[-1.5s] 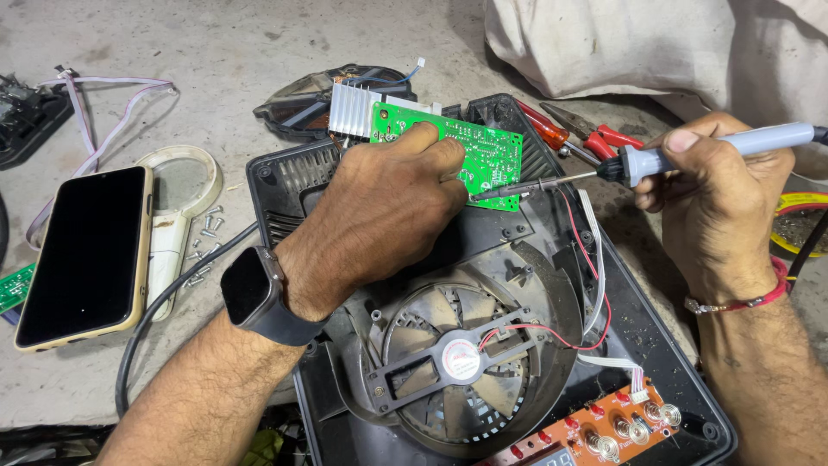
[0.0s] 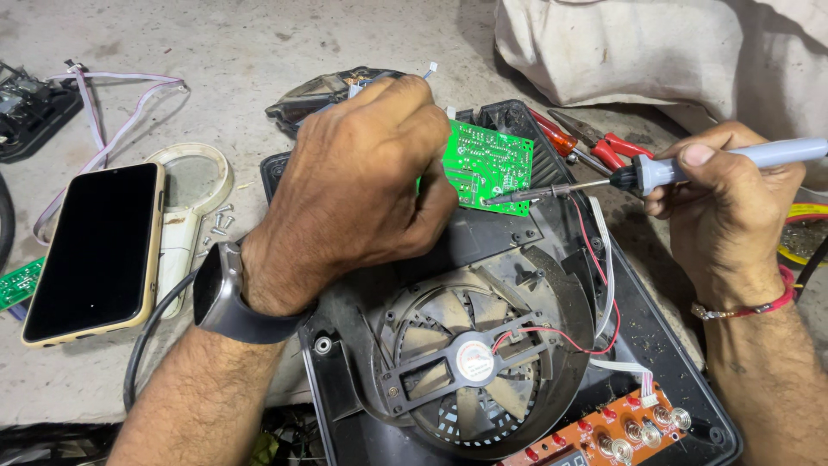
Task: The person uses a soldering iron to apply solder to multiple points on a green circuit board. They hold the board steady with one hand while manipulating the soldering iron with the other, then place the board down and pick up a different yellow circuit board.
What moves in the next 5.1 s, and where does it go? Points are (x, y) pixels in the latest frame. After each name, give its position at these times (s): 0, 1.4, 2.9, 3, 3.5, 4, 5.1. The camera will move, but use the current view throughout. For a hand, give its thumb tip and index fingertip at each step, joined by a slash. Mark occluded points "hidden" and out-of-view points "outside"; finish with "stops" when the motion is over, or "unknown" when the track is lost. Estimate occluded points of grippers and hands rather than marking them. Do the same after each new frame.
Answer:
green circuit board with heatsink: (459, 160) (467, 161) (465, 153) (465, 154) (465, 155) (468, 159) (477, 160)
left hand: (450, 168)/(424, 156) (461, 137)/(441, 120) (460, 200)/(449, 194) (461, 199)/(449, 193) (464, 204)/(455, 198) (469, 211)/(467, 204) (486, 230)/(481, 220)
right hand: (702, 155)/(688, 175) (691, 165)/(677, 179) (705, 150)/(689, 160) (703, 147)/(688, 159) (695, 140)/(683, 163) (695, 138)/(686, 164) (698, 144)/(684, 154)

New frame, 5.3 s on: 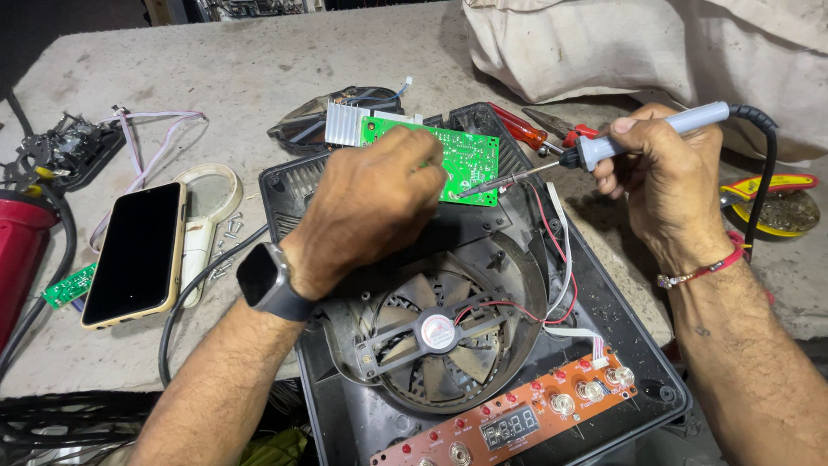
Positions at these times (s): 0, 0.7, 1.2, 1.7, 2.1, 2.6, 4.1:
grey-blue soldering iron: (596, 150) (603, 144) (632, 132) (629, 133) (630, 61) (596, 90) (577, 90)
green circuit board with heatsink: (432, 159) (411, 162) (407, 161) (407, 160) (395, 156) stops
small solder wire spool: hidden (322, 169) (303, 170) (314, 176) (301, 163) hidden hidden
left hand: (434, 184)/(427, 183) (364, 149)/(358, 136) (335, 149)/(335, 147) (353, 150)/(354, 135) (330, 147)/(327, 143) (347, 146)/(341, 142) (352, 136)/(337, 128)
right hand: (628, 126)/(618, 140) (637, 123)/(626, 143) (670, 109)/(645, 131) (671, 112)/(651, 129) (685, 29)/(665, 60) (639, 61)/(628, 89) (614, 53)/(598, 84)

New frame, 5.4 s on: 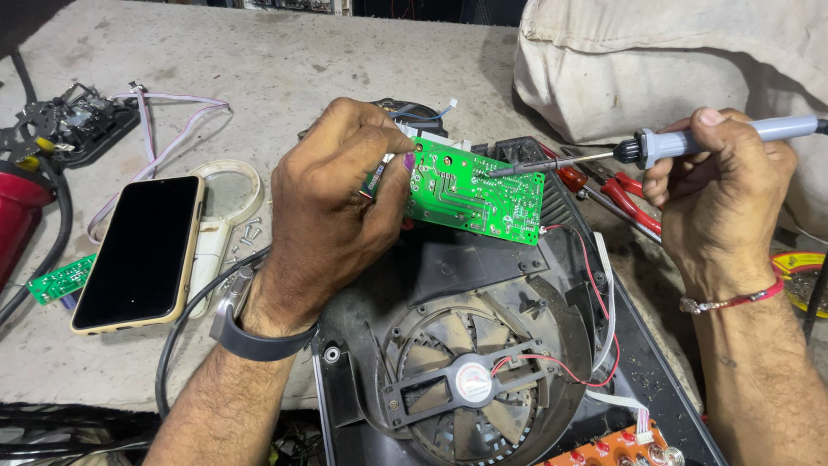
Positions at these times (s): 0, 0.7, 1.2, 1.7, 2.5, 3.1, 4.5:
grey-blue soldering iron: (661, 145) (684, 148) (674, 155) (677, 158) (681, 155) (678, 154) (619, 160)
green circuit board with heatsink: (474, 190) (476, 195) (476, 195) (482, 197) (475, 201) (465, 202) (458, 197)
small solder wire spool: (373, 180) (325, 159) (343, 165) (344, 165) (339, 170) (342, 165) (353, 174)
left hand: (404, 159)/(407, 153) (376, 158)/(380, 140) (377, 174)/(383, 165) (380, 182)/(385, 178) (377, 189)/(377, 189) (377, 175)/(378, 169) (373, 183)/(370, 178)
right hand: (711, 123)/(684, 143) (739, 127)/(704, 157) (727, 137)/(694, 159) (735, 138)/(701, 171) (738, 138)/(703, 169) (732, 142)/(701, 169) (661, 146)/(644, 171)

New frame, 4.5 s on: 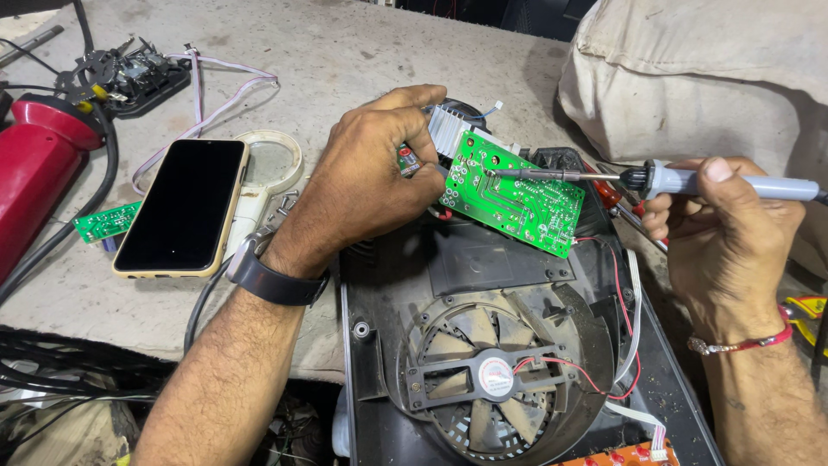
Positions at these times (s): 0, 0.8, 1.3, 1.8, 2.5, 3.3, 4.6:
grey-blue soldering iron: (669, 180) (623, 183) (623, 159) (614, 119) (614, 123) (619, 128) (620, 142)
small solder wire spool: (409, 159) (406, 162) (405, 158) (408, 159) (410, 159) (415, 162) (426, 171)
right hand: (716, 170)/(693, 194) (663, 173)/(634, 185) (662, 147)/(634, 160) (649, 97)/(632, 123) (649, 104)/(629, 124) (655, 114)/(638, 133) (656, 122)/(646, 148)

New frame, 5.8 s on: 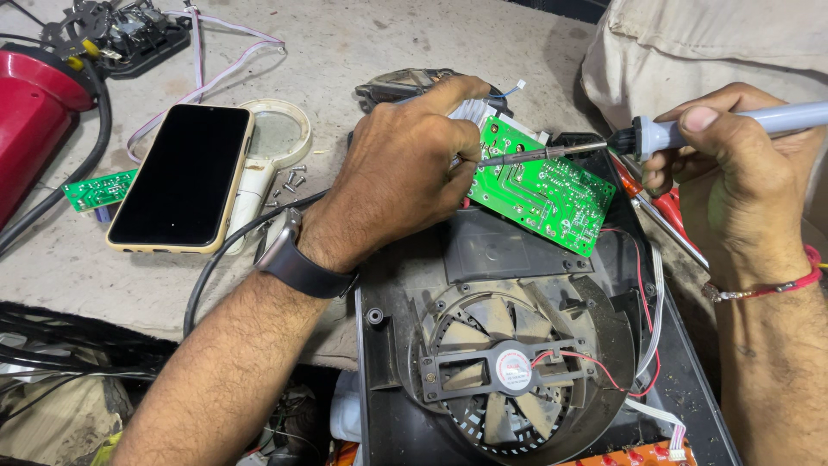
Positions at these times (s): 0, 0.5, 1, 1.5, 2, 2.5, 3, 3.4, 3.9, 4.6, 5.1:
grey-blue soldering iron: (659, 136) (657, 139) (663, 138) (680, 132) (660, 139) (685, 143) (686, 141) (690, 142) (672, 149) (654, 150) (651, 149)
green circuit board with heatsink: (542, 186) (530, 187) (526, 186) (523, 187) (520, 187) (520, 188) (518, 187) (527, 184) stops
small solder wire spool: hidden (437, 149) (435, 144) (431, 143) (429, 142) (429, 144) (425, 141) (389, 100) (422, 135) (425, 151) (432, 159)
left hand: (465, 161)/(464, 167) (449, 150)/(447, 161) (439, 150)/(442, 155) (431, 149)/(440, 154) (430, 149)/(440, 150) (430, 151)/(437, 151) (433, 150)/(438, 152) (417, 100)/(402, 105) (452, 146)/(458, 135) (443, 162)/(428, 166) (445, 167)/(433, 173)
right hand: (702, 117)/(684, 144) (703, 130)/(684, 149) (718, 130)/(688, 147) (734, 123)/(708, 142) (708, 135)/(688, 150) (738, 142)/(716, 157) (741, 139)/(719, 161) (747, 133)/(720, 155) (728, 137)/(697, 155) (703, 137)/(673, 157) (694, 131)/(669, 157)

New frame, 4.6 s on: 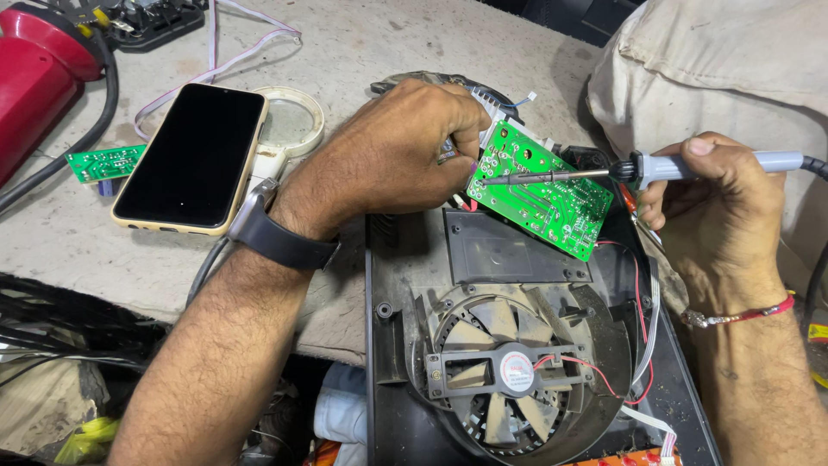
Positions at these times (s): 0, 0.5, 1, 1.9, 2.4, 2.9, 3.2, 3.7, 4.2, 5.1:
grey-blue soldering iron: (656, 168) (654, 167) (655, 169) (659, 133) (565, 147) (780, 260) (701, 237) (679, 227) (675, 230) (670, 223)
small solder wire spool: (446, 150) (452, 158) (458, 165) (435, 116) (441, 123) (439, 125) (446, 133) (459, 148) stops
left hand: (462, 161)/(449, 164) (463, 167)/(452, 172) (465, 174)/(457, 175) (451, 129)/(452, 126) (448, 140)/(453, 132) (456, 140)/(456, 133) (454, 142)/(441, 139) (480, 159)/(479, 154) (466, 157)/(467, 161) (475, 157)/(474, 156)
right hand: (703, 159)/(673, 176) (696, 152)/(670, 176) (701, 153)/(676, 171) (700, 118)/(668, 127) (592, 175)/(554, 150) outside (753, 251)/(724, 249) (724, 229)/(692, 227) (718, 232)/(687, 229) (710, 223)/(682, 222)

